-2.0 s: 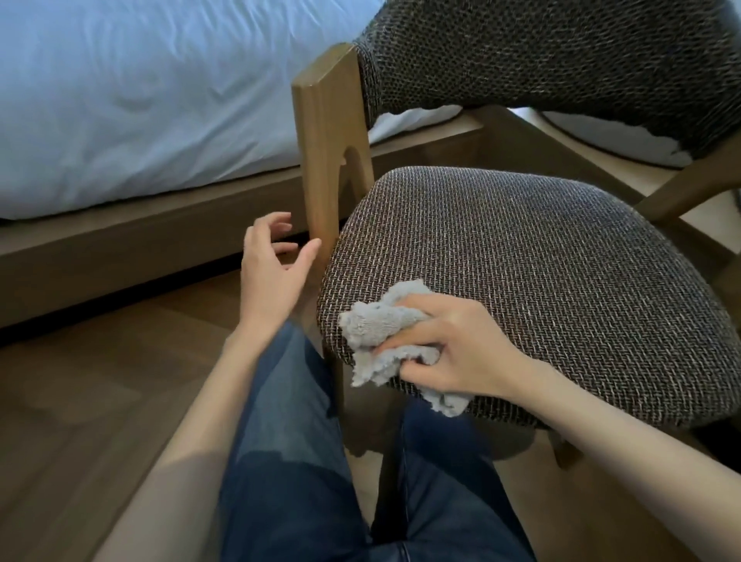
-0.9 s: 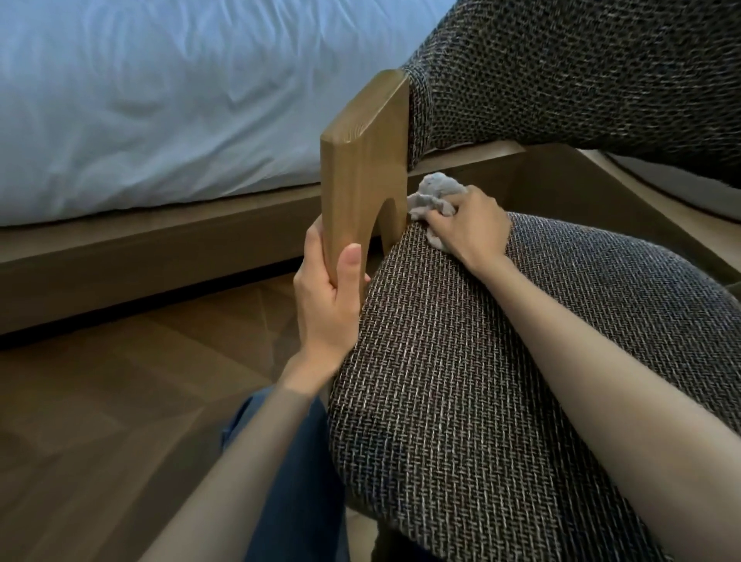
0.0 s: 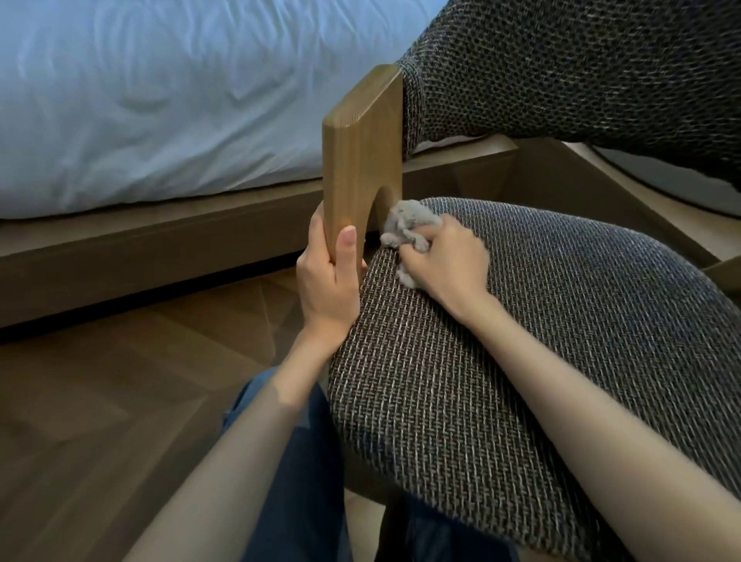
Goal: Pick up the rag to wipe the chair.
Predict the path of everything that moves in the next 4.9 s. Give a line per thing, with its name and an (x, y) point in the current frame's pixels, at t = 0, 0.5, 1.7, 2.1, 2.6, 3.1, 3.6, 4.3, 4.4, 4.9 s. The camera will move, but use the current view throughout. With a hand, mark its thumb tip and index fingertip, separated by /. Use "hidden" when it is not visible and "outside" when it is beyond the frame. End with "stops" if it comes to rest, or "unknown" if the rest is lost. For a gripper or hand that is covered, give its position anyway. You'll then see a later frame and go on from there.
gray cleaning rag: (409, 232) (371, 376) outside outside outside (443, 460) outside (651, 315) (637, 312) outside
left hand: (343, 221)/(336, 201) (346, 245)/(337, 214) (658, 455)/(668, 414) (654, 432)/(668, 403) (640, 434)/(659, 415) (418, 343)/(440, 334) (517, 356)/(531, 332) (513, 298)/(514, 276) (515, 288)/(514, 270) (625, 68)/(658, 6)
right hand: (405, 239)/(406, 253) (360, 391)/(353, 377) outside outside (724, 545)/(724, 559) (415, 480)/(431, 477) (731, 449)/outside (642, 315)/(653, 313) (617, 323)/(637, 312) outside

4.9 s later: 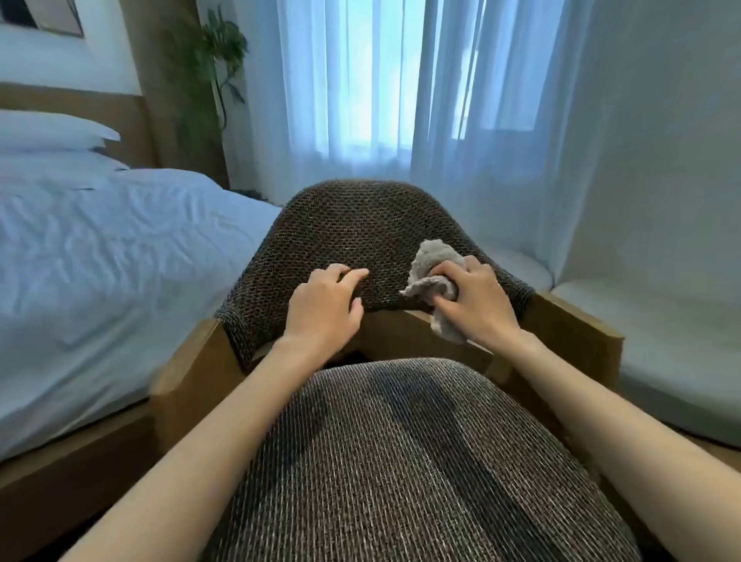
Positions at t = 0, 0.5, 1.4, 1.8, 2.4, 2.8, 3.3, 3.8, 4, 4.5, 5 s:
gray cleaning rag: (435, 280) (390, 184) (381, 181) (380, 265) (392, 199) (392, 281) (410, 262) (430, 214) (426, 246) (440, 240) (451, 280)
left hand: (360, 293)/(363, 261) (340, 221)/(343, 183) (323, 242)/(330, 208) (324, 242)/(330, 209) (323, 244)/(331, 211) (322, 244)/(331, 211) (323, 245)/(331, 212) (322, 247)/(331, 212) (322, 246)/(331, 211) (325, 252)/(339, 218) (329, 257)/(344, 223)
right hand: (428, 292)/(431, 279) (388, 194)/(387, 173) (382, 202)/(376, 177) (377, 297)/(373, 276) (385, 220)/(388, 202) (396, 308)/(391, 283) (410, 289)/(404, 267) (418, 218)/(421, 203) (428, 259)/(428, 247) (437, 252)/(435, 226) (454, 294)/(444, 272)

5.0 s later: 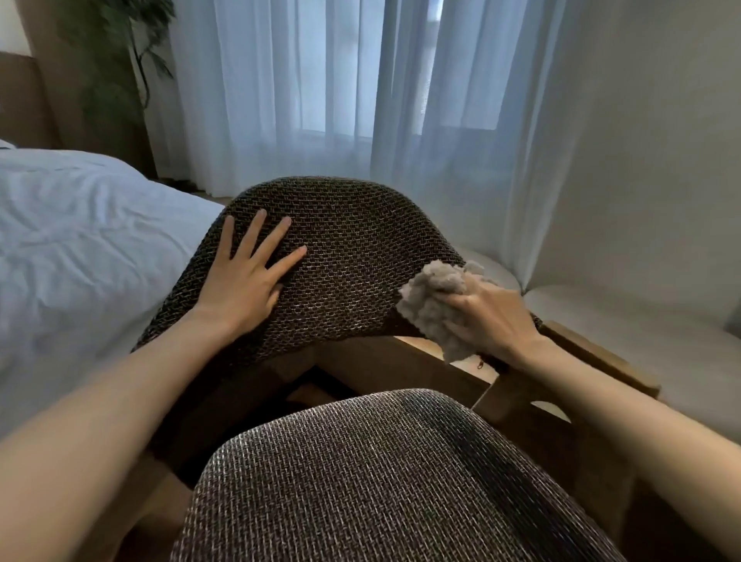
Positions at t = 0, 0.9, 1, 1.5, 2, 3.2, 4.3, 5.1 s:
gray cleaning rag: (440, 306) (336, 197) (337, 212) (328, 296) (309, 290) (303, 292) (268, 246) (266, 304)
left hand: (285, 280)/(305, 236) (270, 255)/(268, 202) (269, 254)/(265, 201) (268, 254)/(266, 201) (257, 242)/(255, 195) (236, 228)/(240, 193) (224, 219)/(233, 199) (227, 221)/(229, 201)
right hand: (444, 324)/(431, 296) (327, 199)/(334, 168) (321, 228)/(330, 196) (325, 314)/(325, 280) (302, 302)/(304, 277) (289, 312)/(289, 280) (248, 263)/(252, 227) (244, 319)/(251, 286)

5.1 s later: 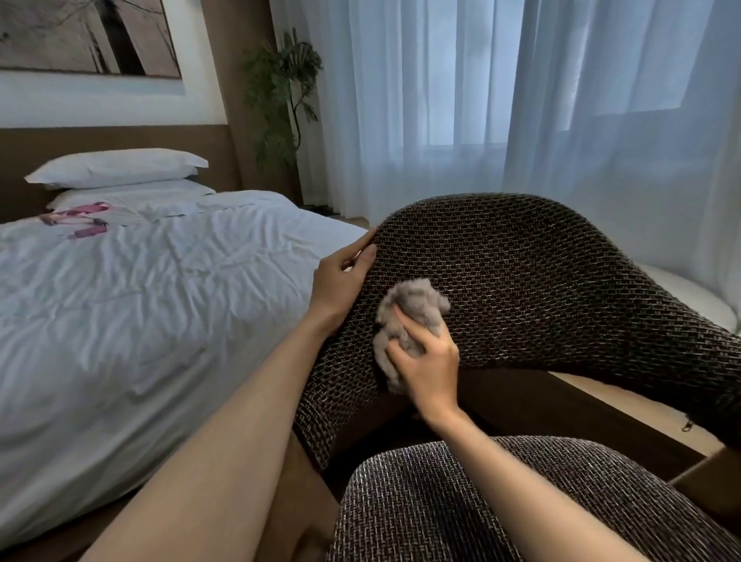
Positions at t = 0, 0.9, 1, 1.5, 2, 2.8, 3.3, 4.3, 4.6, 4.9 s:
gray cleaning rag: (408, 328) (398, 361) (367, 317) (386, 410) (362, 408) (341, 513) outside outside (298, 500) (341, 495)
left hand: (375, 246)/(376, 227) (342, 311)/(348, 282) (338, 318)/(346, 297) (332, 331)/(335, 302) (310, 368)/(322, 345) (287, 404)/(313, 379) (275, 436)/(294, 399) (254, 452)/(277, 414) (255, 457)/(279, 419) (255, 450)/(276, 413)
right hand: (387, 341)/(394, 309) (376, 363)/(386, 333) (347, 325)/(355, 289) (368, 411)/(380, 379) (342, 420)/(341, 401) (335, 504)/(329, 484) outside/(272, 515) outside (281, 492)/(290, 440) (320, 511)/(328, 467)

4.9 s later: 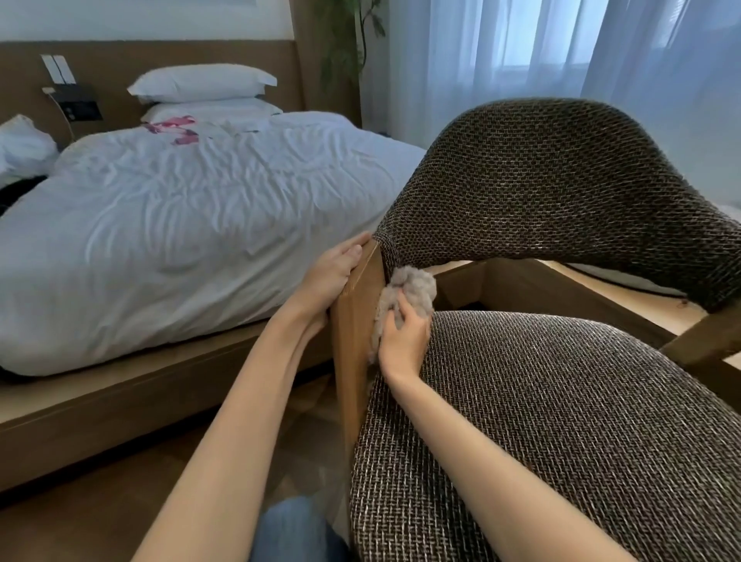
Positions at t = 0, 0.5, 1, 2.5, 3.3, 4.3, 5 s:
gray cleaning rag: (403, 306) (482, 294) (572, 368) (725, 329) outside (732, 454) (509, 396)
left hand: (360, 247)/(370, 236) (448, 249)/(466, 225) (632, 405)/(612, 358) (736, 315)/(718, 309) outside (715, 465)/(734, 439) (476, 428)/(519, 368)
right hand: (389, 310)/(394, 291) (469, 292)/(480, 259) outside/(737, 269) outside outside outside (545, 424)/(540, 394)

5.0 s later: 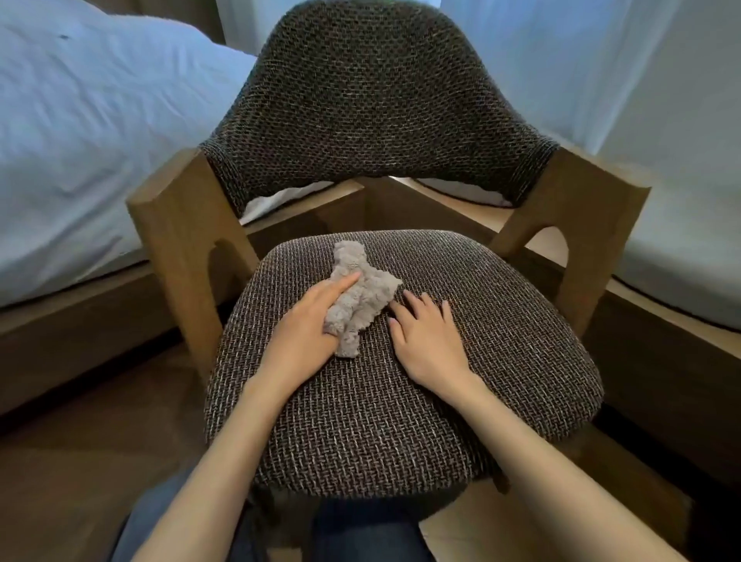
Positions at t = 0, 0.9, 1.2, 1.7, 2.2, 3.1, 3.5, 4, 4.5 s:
gray cleaning rag: (357, 295) (351, 297) (341, 225) outside outside (119, 47) (112, 80) outside outside
wooden chair with woven upholstery: (388, 284) (388, 284) (388, 284) (388, 284) (388, 284) (400, 253) (419, 265) (488, 321) (491, 314)
left hand: (332, 331)/(361, 267) (319, 331)/(346, 279) (311, 166)/(325, 151) unknown
right hand: (391, 315)/(390, 293) (379, 335)/(380, 328) (386, 239)/(376, 263) outside outside (177, 150)/(224, 160) (173, 182)/(221, 184) (224, 427)/(313, 363) outside

